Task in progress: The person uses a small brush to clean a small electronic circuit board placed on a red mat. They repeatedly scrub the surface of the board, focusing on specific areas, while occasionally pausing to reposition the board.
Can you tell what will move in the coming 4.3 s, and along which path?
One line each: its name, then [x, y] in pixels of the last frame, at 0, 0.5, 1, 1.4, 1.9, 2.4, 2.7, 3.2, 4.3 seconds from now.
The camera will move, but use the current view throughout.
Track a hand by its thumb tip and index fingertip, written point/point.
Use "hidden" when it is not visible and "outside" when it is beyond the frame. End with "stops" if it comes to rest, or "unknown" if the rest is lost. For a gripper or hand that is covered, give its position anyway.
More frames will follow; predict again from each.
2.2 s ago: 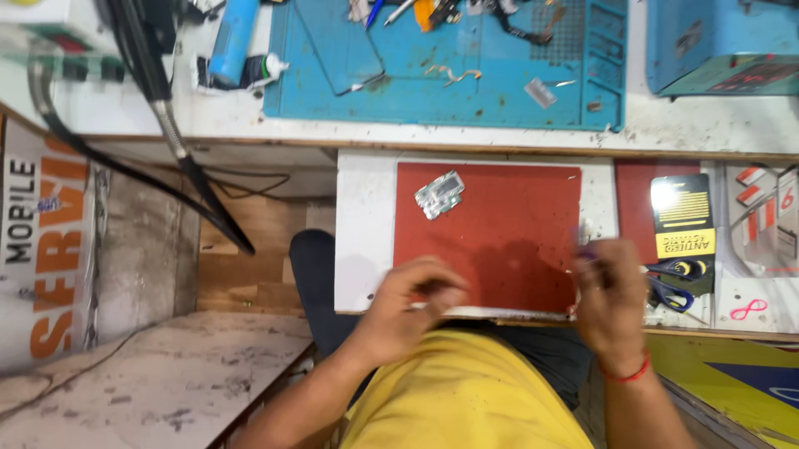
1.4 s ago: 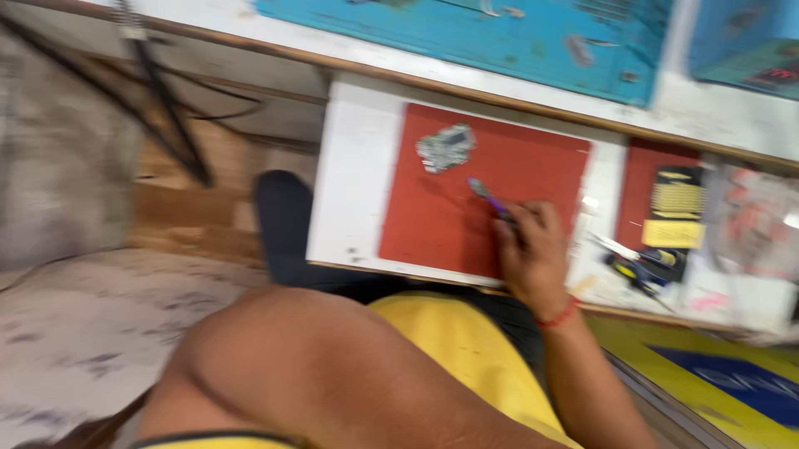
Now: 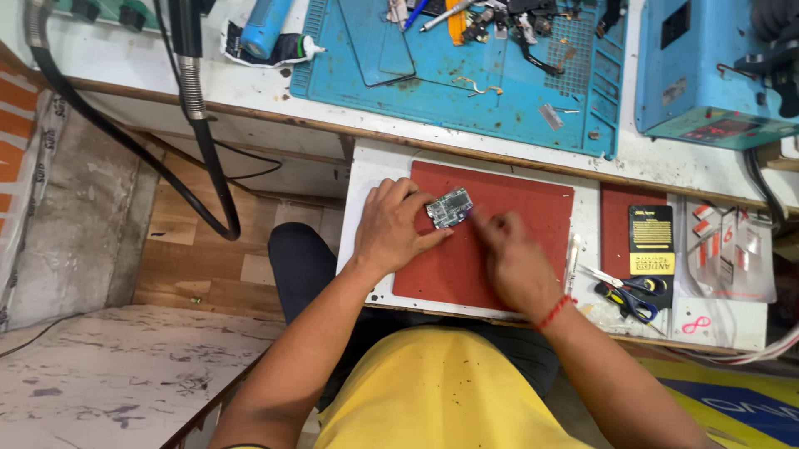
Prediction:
small purple-handled brush: [472, 215] [449, 217] [447, 218] [442, 222] [446, 220] [471, 217] [463, 204] [448, 221] [467, 202]
right hand: [496, 249]/[475, 211] [486, 256]/[454, 220] [490, 260]/[455, 223] [483, 257]/[449, 224] [488, 260]/[455, 226] [494, 260]/[476, 221] [496, 244]/[474, 213] [484, 253]/[453, 224] [493, 242]/[474, 204]

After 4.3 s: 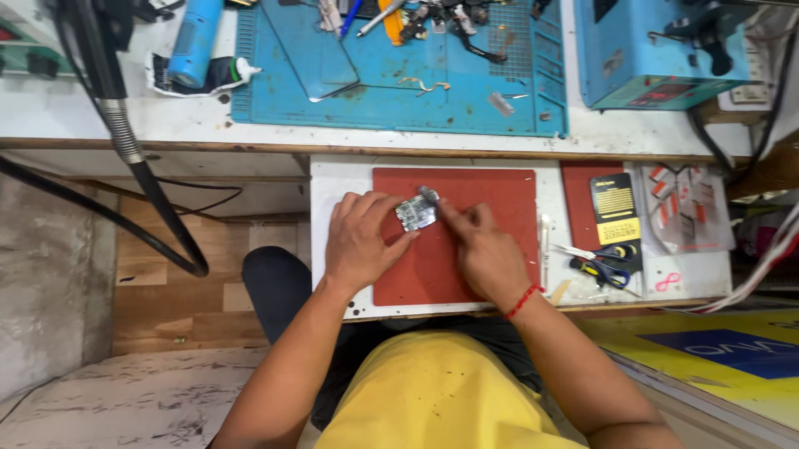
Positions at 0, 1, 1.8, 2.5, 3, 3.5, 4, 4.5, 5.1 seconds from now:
small purple-handled brush: [436, 201] [429, 210] [417, 211] [413, 218] [414, 218] [409, 222] [425, 220] [432, 210] [406, 210]
right hand: [466, 237]/[442, 202] [458, 247]/[433, 213] [446, 244]/[422, 215] [441, 249]/[418, 219] [449, 253]/[423, 221] [452, 261]/[417, 226] [466, 259]/[433, 223] [465, 242]/[437, 211] [450, 253]/[421, 217]

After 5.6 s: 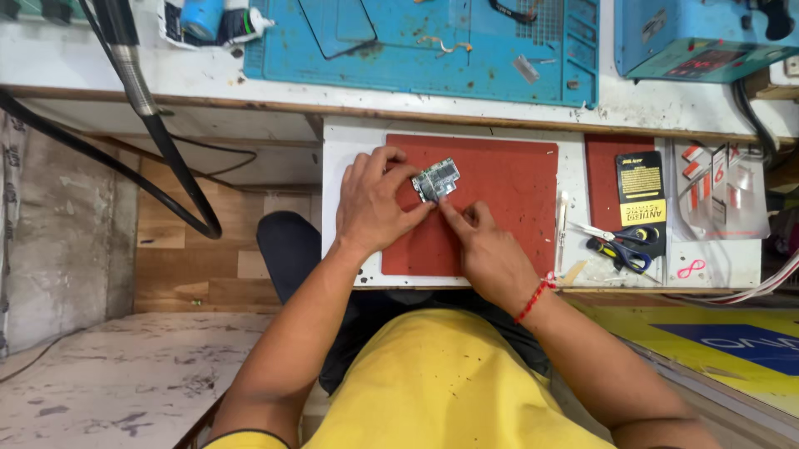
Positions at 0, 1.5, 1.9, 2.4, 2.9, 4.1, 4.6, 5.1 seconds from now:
small purple-handled brush: [436, 196] [452, 171] [440, 199] [434, 190] [437, 192] [434, 196] [449, 188] [453, 173]
right hand: [474, 242]/[445, 200] [475, 207]/[459, 174] [478, 239]/[451, 202] [471, 228]/[442, 189] [471, 229]/[444, 197] [471, 236]/[439, 198] [481, 226]/[457, 186] [485, 209]/[460, 178]

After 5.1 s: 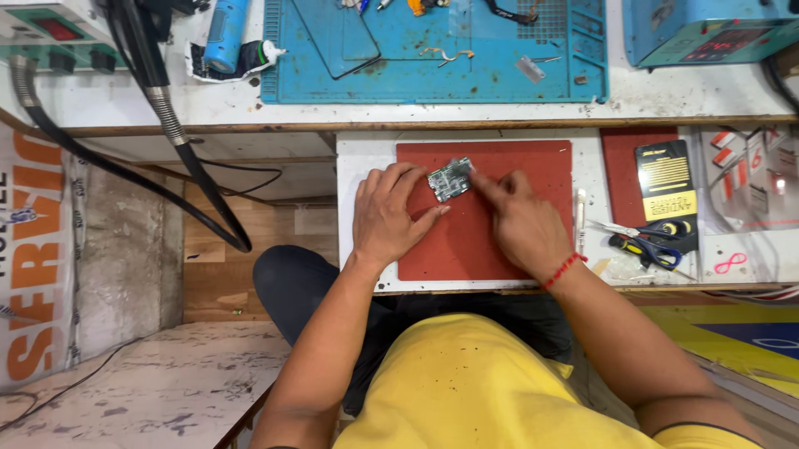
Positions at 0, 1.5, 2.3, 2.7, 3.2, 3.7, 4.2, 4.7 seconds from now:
small purple-handled brush: [466, 171] [467, 169] [461, 184] [469, 172] [459, 175] [444, 195] [451, 194] [459, 188]
right hand: [500, 205]/[473, 175] [500, 200]/[476, 175] [493, 214]/[463, 185] [502, 200]/[475, 172] [493, 211]/[462, 177] [482, 226]/[448, 196] [486, 224]/[455, 197] [501, 223]/[465, 189]

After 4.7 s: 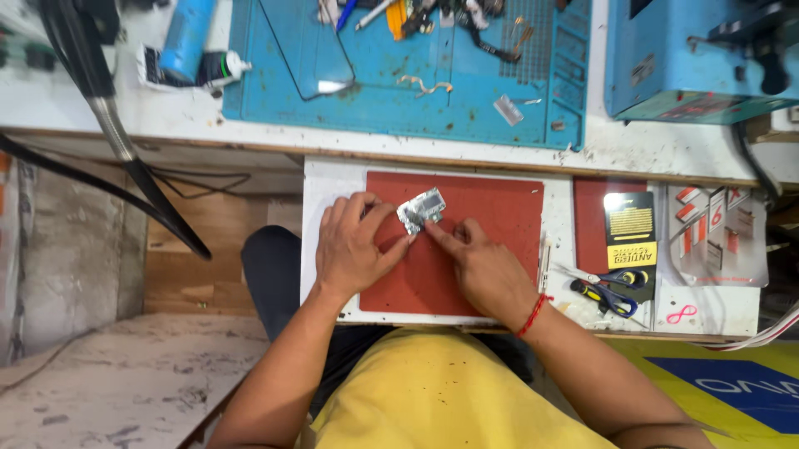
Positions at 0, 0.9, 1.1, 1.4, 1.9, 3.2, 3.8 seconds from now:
small purple-handled brush: [422, 221] [434, 200] [433, 214] [436, 204] [426, 218] [414, 223] [436, 194]
right hand: [463, 259]/[429, 223] [457, 235]/[440, 203] [463, 248]/[438, 213] [463, 246]/[444, 210] [459, 251]/[428, 219] [455, 260]/[422, 225] [469, 235]/[443, 200]

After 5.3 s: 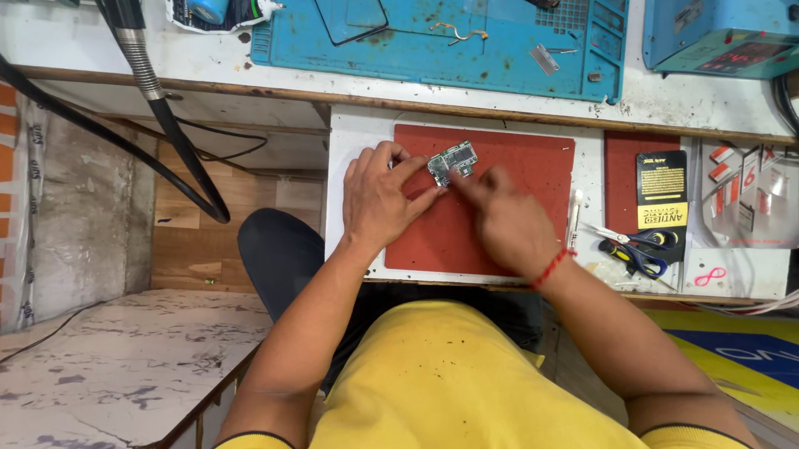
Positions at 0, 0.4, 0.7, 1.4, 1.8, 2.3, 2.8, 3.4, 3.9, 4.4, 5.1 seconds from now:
small purple-handled brush: [448, 173] [439, 166] [436, 169] [452, 186] [460, 163] [456, 158] [462, 155] [457, 165] [464, 163] [453, 177] [455, 172]
small circuit board: [452, 163] [454, 167] [452, 164] [437, 180] [437, 181] [438, 174] [438, 172] [437, 180] stops
left hand: [437, 193]/[425, 162] [437, 195]/[419, 156] [434, 193]/[418, 157] [433, 207]/[416, 178] [435, 206]/[415, 173] [433, 205]/[416, 168] [431, 200]/[412, 168] [429, 209]/[414, 178] stops
right hand: [488, 211]/[454, 174] [485, 212]/[454, 171] [484, 215]/[451, 175] [480, 222]/[457, 187] [487, 201]/[466, 160] [489, 202]/[465, 161] [489, 193]/[467, 154] [484, 206]/[465, 168] [497, 206]/[472, 164] [482, 215]/[457, 177] [483, 212]/[460, 170]

